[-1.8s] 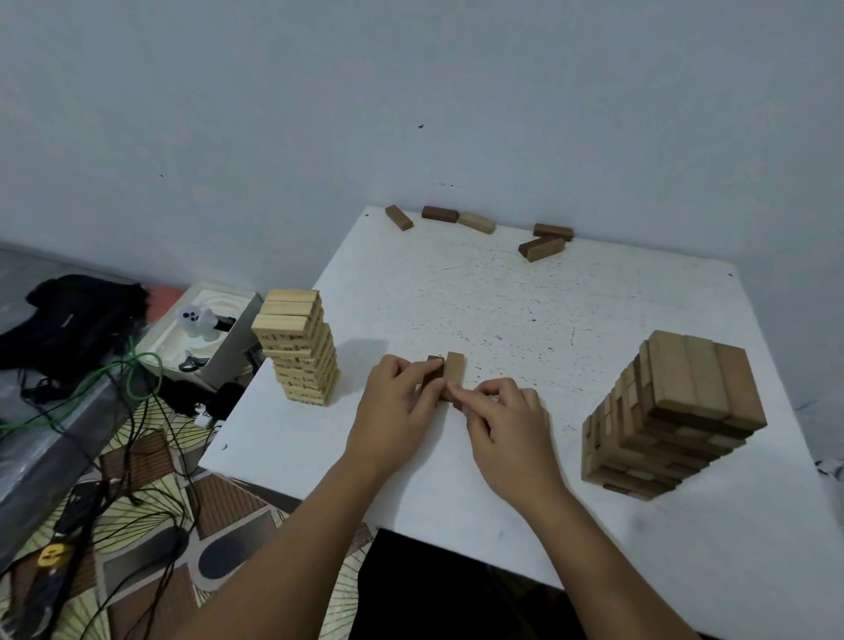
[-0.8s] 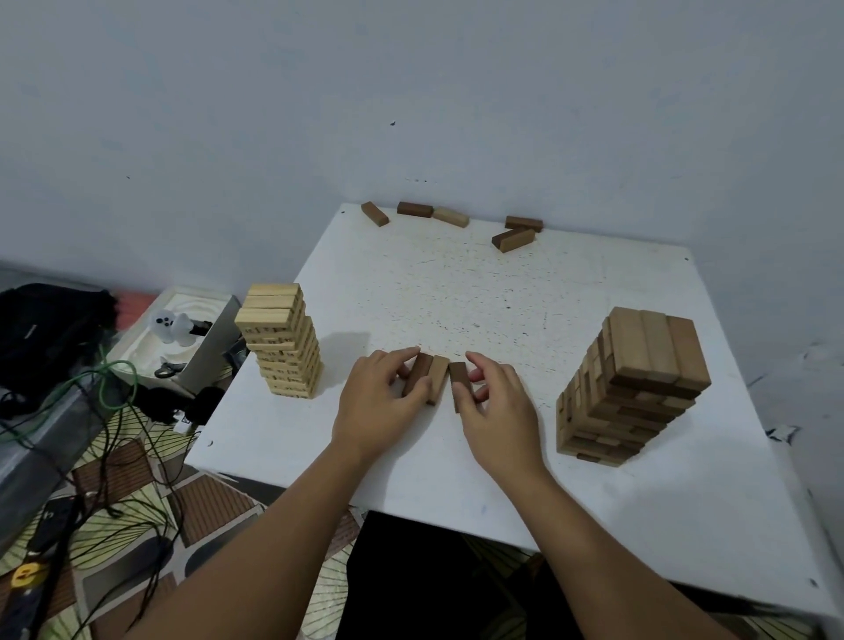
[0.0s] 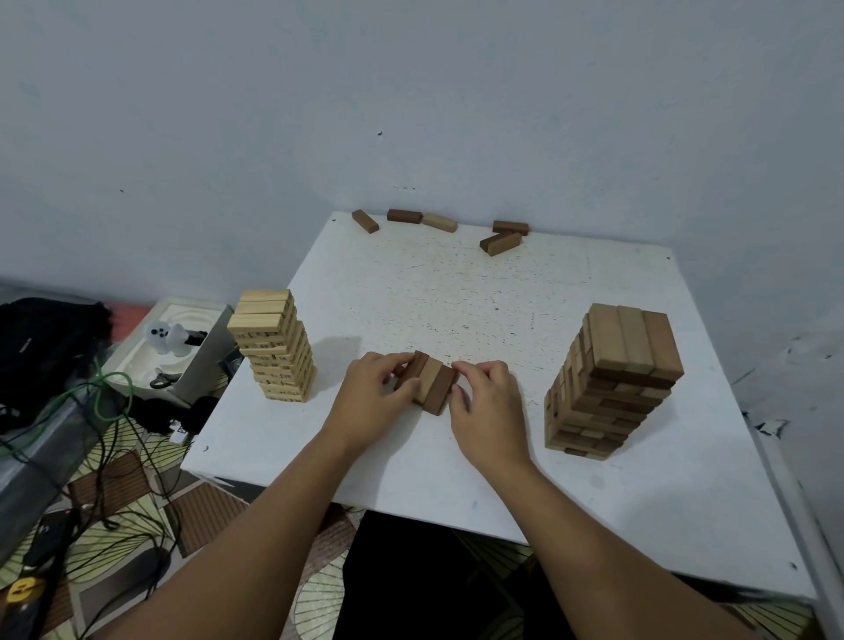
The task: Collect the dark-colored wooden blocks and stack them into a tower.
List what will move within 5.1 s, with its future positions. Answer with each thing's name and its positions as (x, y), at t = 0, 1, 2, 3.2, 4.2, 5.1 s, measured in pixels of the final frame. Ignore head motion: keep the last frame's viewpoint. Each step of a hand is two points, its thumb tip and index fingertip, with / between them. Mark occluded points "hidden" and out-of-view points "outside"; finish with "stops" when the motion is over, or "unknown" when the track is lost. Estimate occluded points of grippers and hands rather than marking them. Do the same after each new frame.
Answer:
dark brown wooden block: (411, 369) (412, 373) (415, 372) (422, 277) (626, 283) (623, 303)
light tan wooden block: (427, 380) (416, 387) (416, 386) (425, 296) (625, 300) (621, 320)
dark brown wooden block: (440, 389) (420, 401) (416, 403) (426, 316) (623, 321) (618, 339)
left hand: (415, 378)/(416, 352) (407, 420)/(411, 361) (405, 420)/(385, 355) (402, 334)/(410, 281) (612, 331)/(627, 279) (616, 356)/(621, 298)
right hand: (458, 387)/(457, 362) (455, 393)/(448, 351) (441, 405)/(445, 349) (446, 323)/(439, 264) (670, 340)/(662, 276) (670, 364)/(664, 301)

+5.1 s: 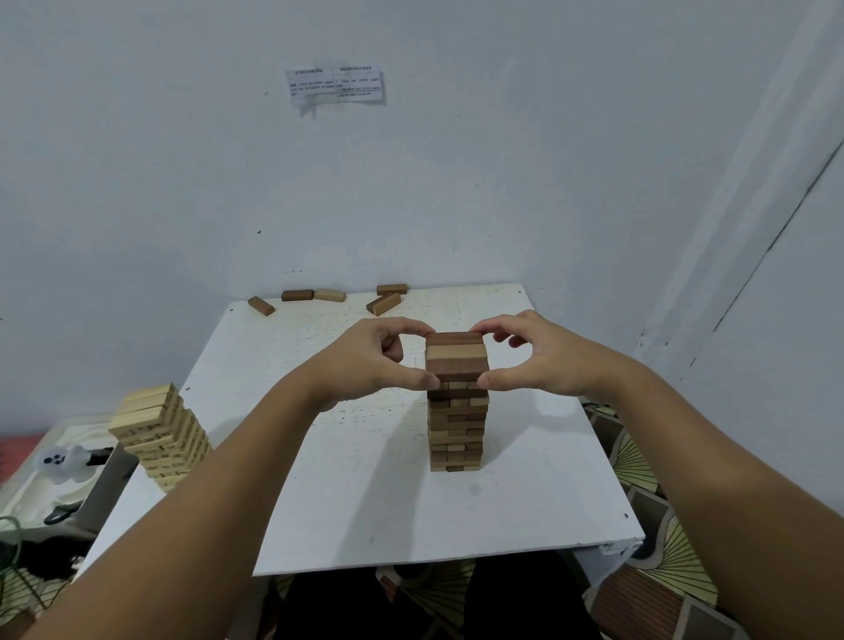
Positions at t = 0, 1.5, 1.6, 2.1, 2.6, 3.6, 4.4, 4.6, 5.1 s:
dark brown wooden block: (454, 338) (452, 335) (452, 335) (453, 334) (473, 323) (508, 307) stops
light tan wooden block: (455, 351) (455, 349) (455, 349) (456, 347) (476, 336) (511, 318) stops
dark brown wooden block: (456, 367) (457, 365) (457, 365) (458, 365) (479, 353) (514, 334) stops
tall dark wooden block tower: (456, 412) (456, 412) (456, 412) (459, 403) (479, 390) (510, 373) stops
left hand: (436, 380)/(436, 336) (438, 470)/(427, 420) (440, 473)/(427, 422) (444, 471)/(436, 425) (466, 454)/(456, 412) (500, 430)/(485, 391) (472, 443)/(449, 390) (492, 439)/(465, 379) (507, 438)/(480, 385)
right hand: (477, 378)/(470, 331) (479, 469)/(474, 412) (479, 467)/(474, 412) (479, 465)/(475, 414) (497, 451)/(494, 402) (525, 431)/(522, 384) (510, 442)/(527, 388) stops

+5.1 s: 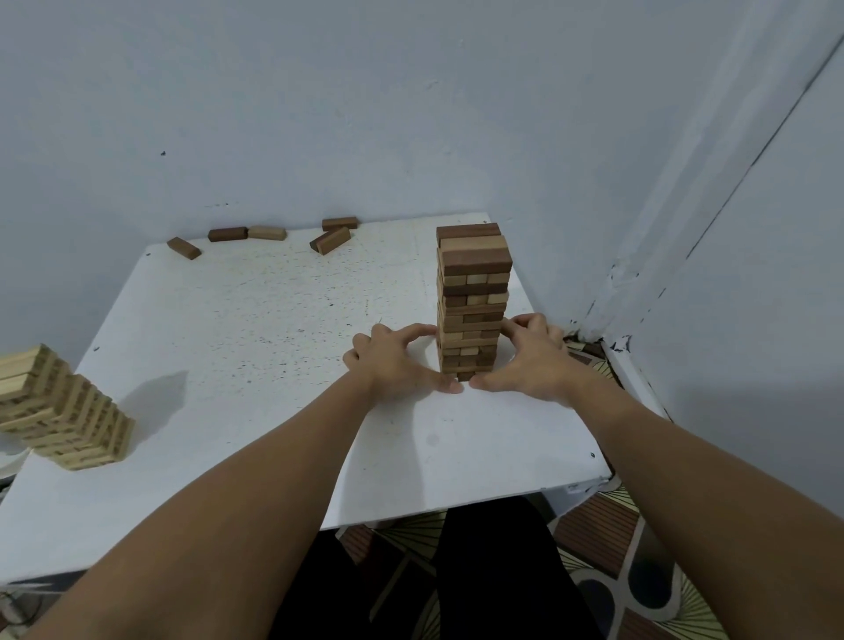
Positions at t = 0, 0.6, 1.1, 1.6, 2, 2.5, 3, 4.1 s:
very dark brown wooden block: (322, 240) (322, 240) (322, 240) (322, 240) (322, 240) (322, 240) (322, 240) (296, 257)
light brown wooden block: (334, 241) (334, 241) (334, 241) (334, 241) (334, 241) (334, 241) (334, 241) (311, 257)
left hand: (467, 383)/(438, 326) (467, 376)/(440, 329) (453, 386)/(424, 323) (346, 373)/(339, 350) (292, 357)/(274, 335) (273, 300)/(269, 286) (290, 268)/(291, 244) (306, 262)/(299, 244)
right hand: (469, 380)/(484, 325) (468, 379)/(484, 328) (471, 381)/(491, 321) (465, 419)/(486, 396) (328, 389)/(339, 347) (324, 304)/(324, 279) (336, 265)/(325, 224) (325, 251)/(316, 245)

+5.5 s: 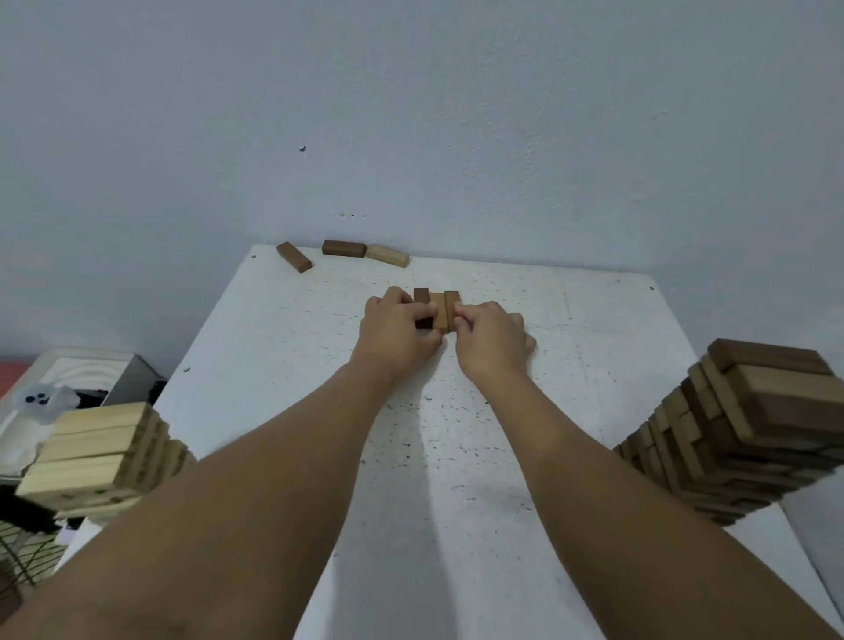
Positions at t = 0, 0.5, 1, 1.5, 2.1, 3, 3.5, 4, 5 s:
very dark brown wooden block: (422, 306) (421, 379) (446, 503) (468, 537) (466, 540) (580, 368) (797, 367) (793, 367) (771, 374)
light brown wooden block: (439, 310) (440, 385) (470, 514) (493, 549) (491, 546) (625, 382) outside (838, 378) (816, 384)
medium brown wooden block: (454, 309) (457, 385) (492, 510) (515, 538) (515, 544) (653, 376) outside outside (828, 378)
left hand: (439, 323)/(434, 304) (439, 402)/(435, 381) (469, 541)/(471, 501) (489, 611)/(467, 467) (492, 597)/(488, 503) (625, 456)/(613, 312) outside/(821, 316) outside/(807, 328) (832, 454)/(770, 334)
right hand: (465, 314)/(454, 306) (474, 397)/(460, 411) (501, 530)/(492, 497) (508, 591)/(519, 479) (503, 603)/(493, 496) (643, 446)/(633, 316) outside/(836, 312) outside/(829, 324) outside/(798, 331)

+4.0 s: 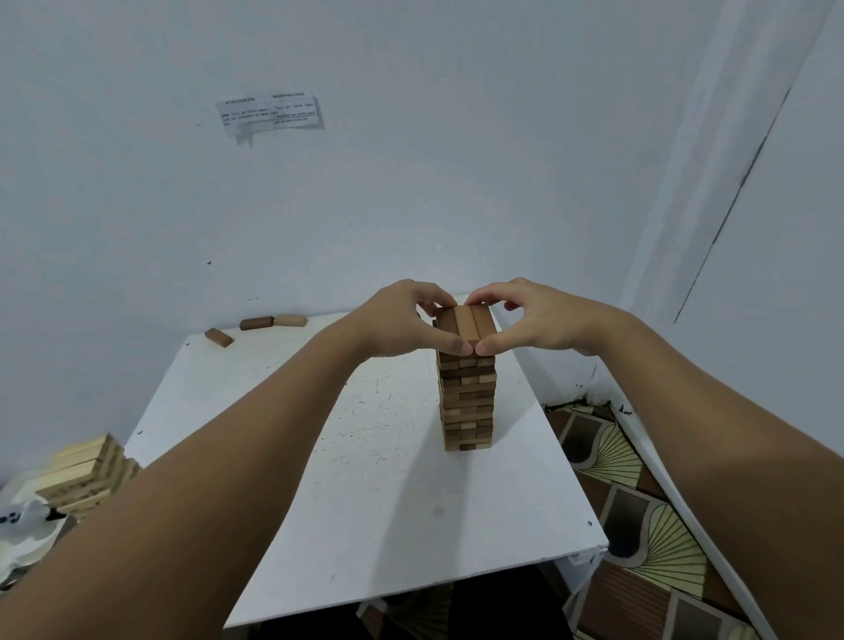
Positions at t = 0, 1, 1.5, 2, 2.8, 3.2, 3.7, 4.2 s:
left hand: (468, 344)/(458, 305) (461, 360)/(449, 312) (459, 352)/(450, 314) (456, 341)/(429, 282) (262, 401)/(260, 392) (258, 380)/(249, 364) (251, 351)/(247, 319) (261, 345)/(267, 330)
right hand: (476, 347)/(465, 300) (474, 356)/(463, 307) (474, 353)/(464, 311) (467, 301)/(465, 281) (315, 390)/(310, 369) (305, 375)/(299, 356) (301, 345)/(284, 319) (302, 346)/(281, 320)

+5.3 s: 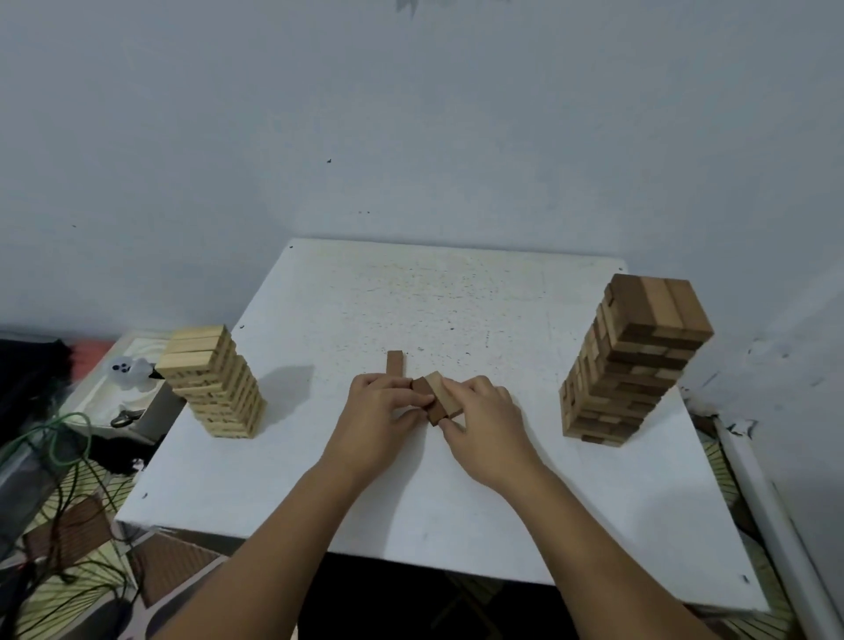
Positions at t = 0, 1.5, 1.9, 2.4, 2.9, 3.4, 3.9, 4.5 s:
medium brown wooden block: (394, 366) (418, 415) (419, 415) (418, 414) (425, 410) stops
very dark brown wooden block: (427, 400) (434, 416) (436, 416) (435, 415) (437, 423) (434, 428) stops
light tan wooden block: (443, 393) (452, 415) (452, 416) (455, 415) (449, 436) (431, 450) stops
left hand: (420, 409)/(431, 395) (430, 446)/(416, 415) (424, 442)/(419, 417) (454, 449)/(411, 388) (440, 457)/(423, 386) (421, 461)/(395, 402) (418, 457)/(396, 395) (419, 458)/(402, 400)
right hand: (444, 414)/(434, 379) (450, 438)/(457, 409) (456, 434)/(457, 408) (476, 419)/(471, 391) (487, 427)/(476, 390) (461, 449)/(455, 401) (452, 459)/(455, 401) (451, 451)/(455, 402)

